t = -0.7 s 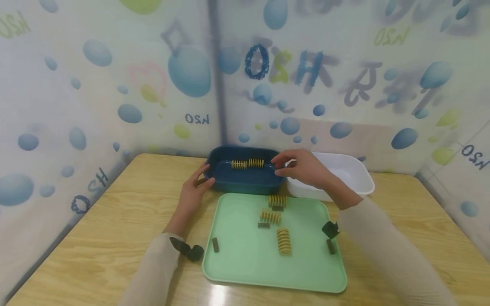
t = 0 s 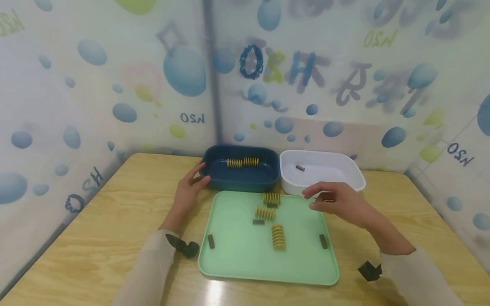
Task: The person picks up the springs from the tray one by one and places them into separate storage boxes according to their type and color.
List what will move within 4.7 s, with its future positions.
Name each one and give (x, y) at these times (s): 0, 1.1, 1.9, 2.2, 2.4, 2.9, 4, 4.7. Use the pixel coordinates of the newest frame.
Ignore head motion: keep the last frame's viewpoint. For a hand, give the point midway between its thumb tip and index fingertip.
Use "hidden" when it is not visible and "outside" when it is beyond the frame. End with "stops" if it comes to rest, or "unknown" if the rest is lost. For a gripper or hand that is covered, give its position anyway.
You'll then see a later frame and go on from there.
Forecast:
small brown spring: (323, 241) (323, 241) (322, 242) (318, 241) (317, 242) (315, 237) (313, 234) (316, 226)
right hand: (304, 201) (319, 234) (317, 239) (314, 239) (313, 240) (312, 237) (309, 236) (314, 227)

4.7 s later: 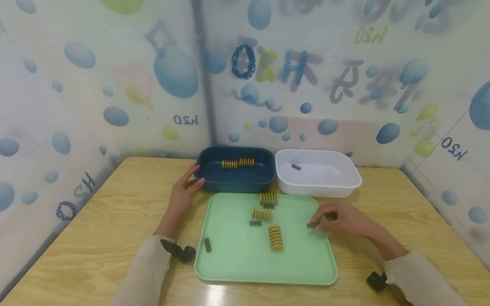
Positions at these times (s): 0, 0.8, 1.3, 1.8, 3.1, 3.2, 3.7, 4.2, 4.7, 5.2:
small brown spring: (312, 225) (315, 192) (315, 176) (313, 169) (310, 168) (310, 168) (309, 169) stops
right hand: (311, 226) (315, 194) (313, 179) (310, 171) (307, 171) (308, 170) (307, 173) (305, 173) (305, 173) (309, 163)

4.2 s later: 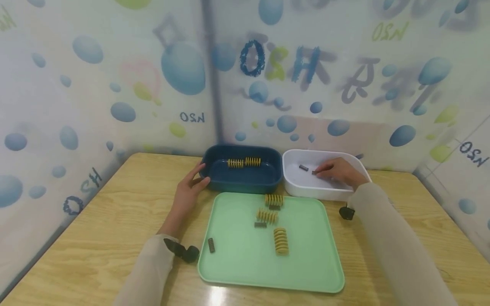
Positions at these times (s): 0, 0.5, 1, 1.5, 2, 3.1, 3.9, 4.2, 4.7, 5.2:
large yellow coil spring: (281, 241) (281, 241) (281, 241) (281, 241) (281, 241) (281, 241) (289, 241) (289, 240) (288, 239) (289, 235)
right hand: (313, 174) (313, 174) (317, 164) (313, 167) (302, 186) (284, 240) (285, 242) (286, 241) (286, 239) (287, 236)

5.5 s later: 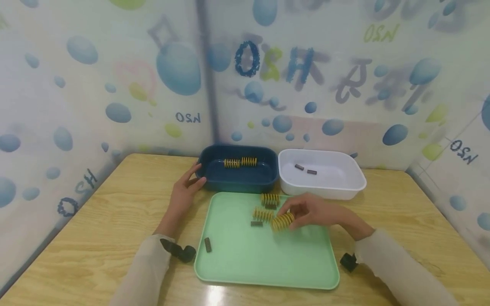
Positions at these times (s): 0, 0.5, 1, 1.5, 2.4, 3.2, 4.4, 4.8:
large yellow coil spring: (283, 221) (269, 195) (250, 176) (241, 170) (222, 172) (219, 173) (219, 166) (219, 166)
right hand: (281, 222) (265, 196) (246, 177) (237, 170) (218, 173) (217, 173) (256, 179) (267, 197)

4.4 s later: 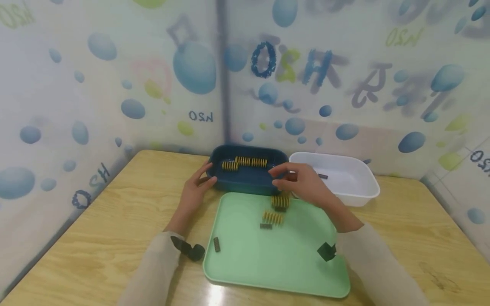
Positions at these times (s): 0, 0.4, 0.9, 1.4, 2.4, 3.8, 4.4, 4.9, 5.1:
large yellow coil spring: (273, 218) (273, 218) (273, 218) (274, 219) (274, 220) (264, 183) (254, 172) (249, 171) (250, 170)
right hand: (268, 180) (279, 200) (272, 214) (271, 219) (270, 220) (259, 186) (250, 173) (246, 171) (246, 171)

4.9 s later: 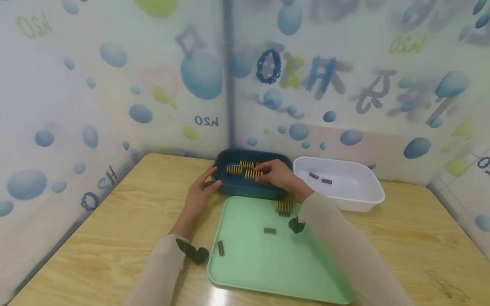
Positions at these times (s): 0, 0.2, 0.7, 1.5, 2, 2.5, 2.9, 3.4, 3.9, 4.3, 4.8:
right hand: (251, 175) (251, 174) (249, 175) (250, 172) (251, 169) (255, 167) (261, 172) (264, 191) (269, 216) (266, 228) (268, 229)

